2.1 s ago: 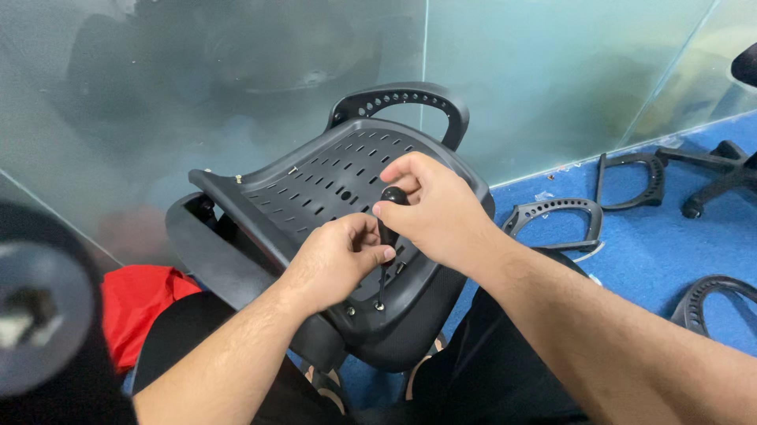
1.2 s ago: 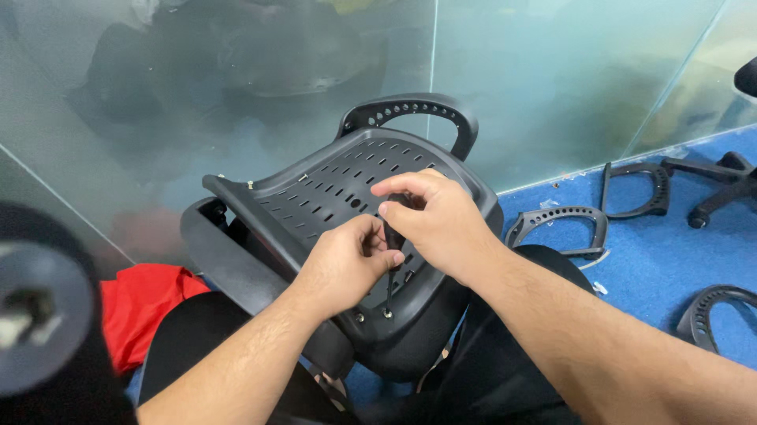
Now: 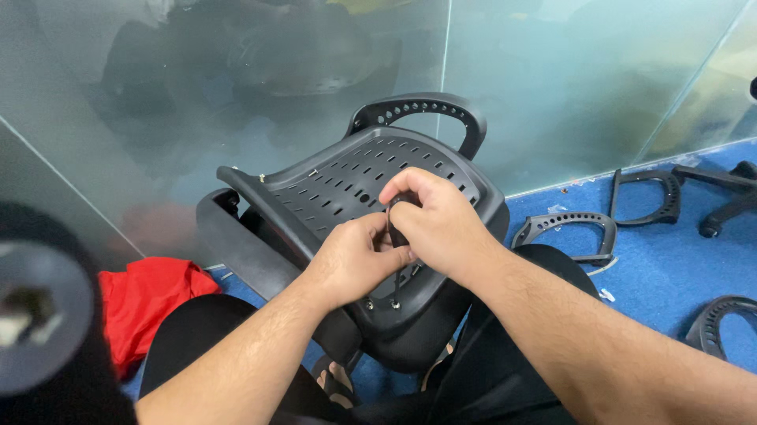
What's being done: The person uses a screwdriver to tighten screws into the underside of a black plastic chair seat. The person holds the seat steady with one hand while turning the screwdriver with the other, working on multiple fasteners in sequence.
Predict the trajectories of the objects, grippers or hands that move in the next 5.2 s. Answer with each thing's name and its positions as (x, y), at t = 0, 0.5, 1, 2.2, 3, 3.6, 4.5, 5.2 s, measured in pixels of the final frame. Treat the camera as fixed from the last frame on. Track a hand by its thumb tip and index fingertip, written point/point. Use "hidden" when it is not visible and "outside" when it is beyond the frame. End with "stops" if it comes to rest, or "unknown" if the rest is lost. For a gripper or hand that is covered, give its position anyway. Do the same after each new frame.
left hand: (416, 259)/(392, 251) (408, 254)/(396, 240) (404, 250)/(395, 241) (403, 253)/(382, 246) (403, 252)/(375, 247) (402, 250)/(394, 232) (404, 252)/(393, 240) (407, 248)/(403, 229)
right hand: (403, 215)/(388, 208) (396, 205)/(394, 186) (393, 201)/(393, 182) (384, 201)/(379, 186) (389, 205)/(376, 172) (387, 195)/(374, 173) (392, 198)/(387, 176) (401, 202)/(380, 188)

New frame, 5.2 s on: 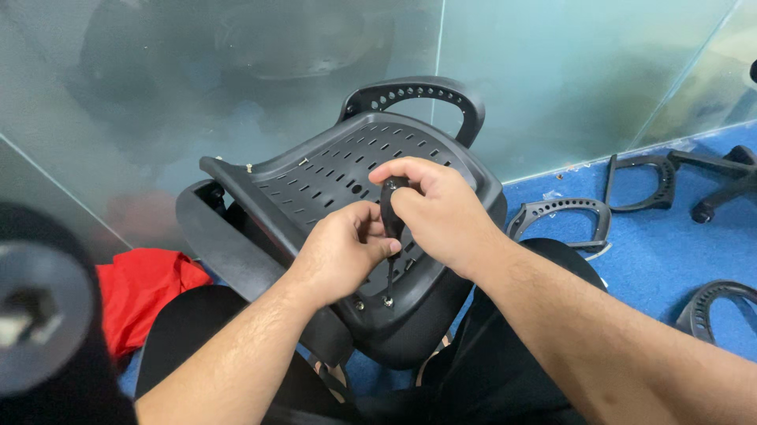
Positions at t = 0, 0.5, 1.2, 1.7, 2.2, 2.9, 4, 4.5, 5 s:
left hand: (403, 243)/(399, 224) (402, 246)/(394, 231) (399, 249)/(383, 243) (397, 246)/(388, 227) (399, 247)/(385, 230) (394, 243)/(383, 237) (397, 247)/(394, 241) (392, 240)/(395, 225) (398, 245)/(402, 219)
right hand: (397, 196)/(375, 182) (394, 198)/(374, 181) (378, 200)/(373, 185) (391, 196)/(379, 176) (384, 196)/(367, 178) (374, 199)/(367, 174) (386, 194)/(366, 184) (397, 198)/(378, 184) (397, 197)/(385, 181)

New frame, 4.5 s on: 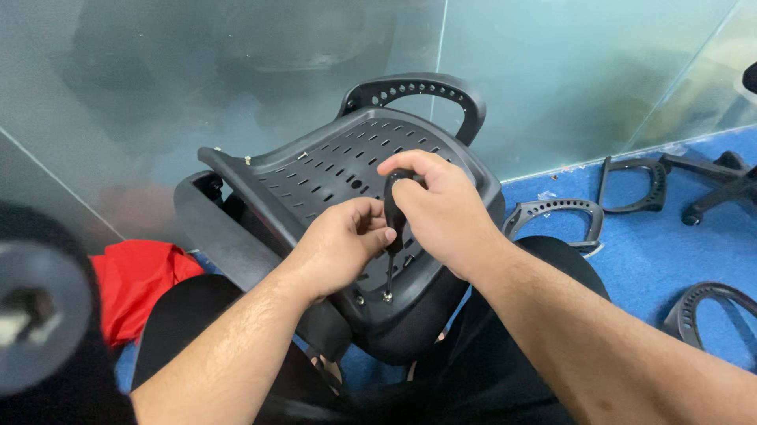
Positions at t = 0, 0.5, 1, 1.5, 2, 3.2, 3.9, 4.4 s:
left hand: (396, 233)/(399, 218) (402, 238)/(406, 212) (407, 231)/(411, 208) (406, 241)/(411, 223) (405, 245)/(397, 228) (400, 246)/(398, 235) (405, 230)/(403, 205) (410, 239)/(392, 228)
right hand: (402, 191)/(383, 176) (403, 189)/(390, 173) (410, 178)/(390, 168) (418, 177)/(400, 168) (412, 186)/(392, 166) (397, 196)/(404, 162) (404, 186)/(387, 159) (397, 181)/(386, 163)

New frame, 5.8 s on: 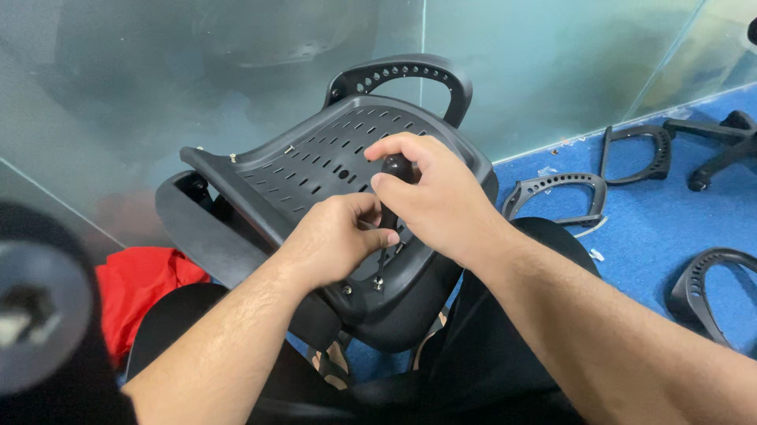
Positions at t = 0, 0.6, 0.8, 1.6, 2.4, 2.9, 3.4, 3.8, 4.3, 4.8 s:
black screwdriver: (389, 217) (385, 201) (378, 203) (371, 209) (353, 227) (345, 227) (344, 228) (352, 221) (361, 221) (364, 219)
silver screw: (347, 289) (347, 289) (347, 289) (344, 290) (346, 297) (341, 297) (338, 292) (337, 291) (368, 286) (362, 289)
left hand: (395, 242)/(376, 230) (384, 224)/(386, 208) (375, 225)/(381, 209) (370, 232)/(375, 215) (373, 269)/(334, 256) (380, 259)/(343, 232) (379, 258)/(349, 248) (366, 255)/(361, 237) (383, 252)/(370, 248) (374, 235)/(377, 233)
right hand: (378, 180)/(373, 156) (385, 165)/(390, 145) (380, 162)/(386, 141) (370, 170)/(377, 150) (332, 187)/(334, 197) (344, 199)/(328, 180) (351, 206)/(332, 191) (338, 186)/(338, 193) (328, 181)/(336, 180) (350, 189)/(325, 158)

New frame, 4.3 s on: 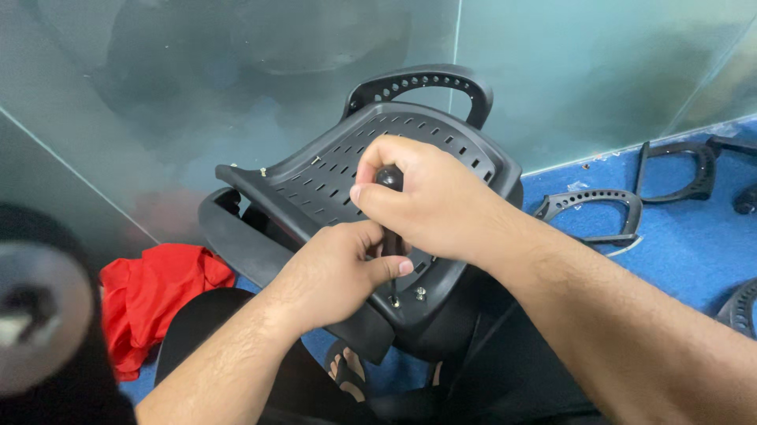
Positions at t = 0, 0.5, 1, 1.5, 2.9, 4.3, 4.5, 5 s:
black screwdriver: (392, 236) (394, 235) (389, 226) (400, 227) (391, 227) (389, 220) (395, 223) (397, 221)
left hand: (411, 269)/(397, 263) (403, 250)/(405, 248) (403, 246)/(407, 236) (410, 246)/(422, 236) (416, 253)/(387, 240) (397, 248)/(393, 230) (400, 244)/(406, 229) (412, 244)/(399, 239)
right hand: (362, 197)/(369, 196) (384, 205)/(359, 173) (391, 184)/(369, 173) (409, 172)/(373, 178) (375, 175)/(370, 165) (391, 162)/(370, 150) (397, 165)/(372, 162) (398, 165)/(378, 156)

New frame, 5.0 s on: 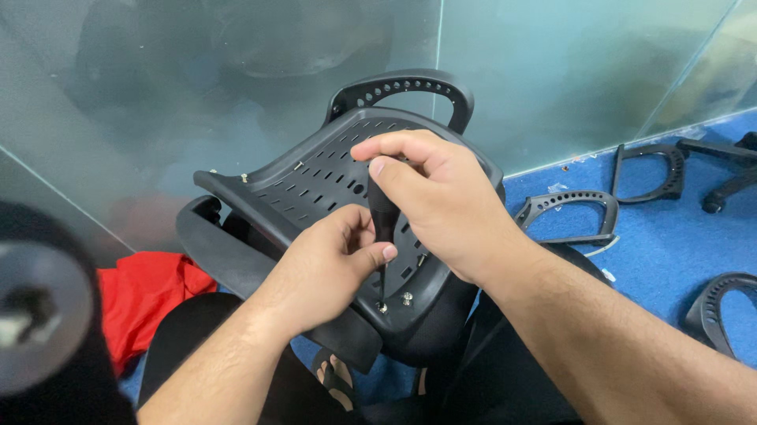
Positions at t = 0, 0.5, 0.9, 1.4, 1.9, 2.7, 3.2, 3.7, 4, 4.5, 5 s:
left hand: (399, 248)/(386, 242) (395, 256)/(389, 248) (388, 246)/(398, 240) (394, 237)/(404, 221) (396, 230)/(409, 216) (396, 246)/(391, 236) (398, 254)/(398, 245) (398, 252)/(406, 245) (393, 263)/(375, 254) (392, 255)/(391, 241) (400, 256)/(377, 242)
right hand: (383, 168)/(363, 159) (378, 168)/(358, 164) (400, 162)/(367, 159) (409, 160)/(380, 152) (393, 164)/(366, 150) (382, 174)/(366, 159) (386, 174)/(362, 162) (400, 179)/(367, 159) (383, 167)/(368, 149) (386, 166)/(366, 150) (378, 172)/(358, 150)

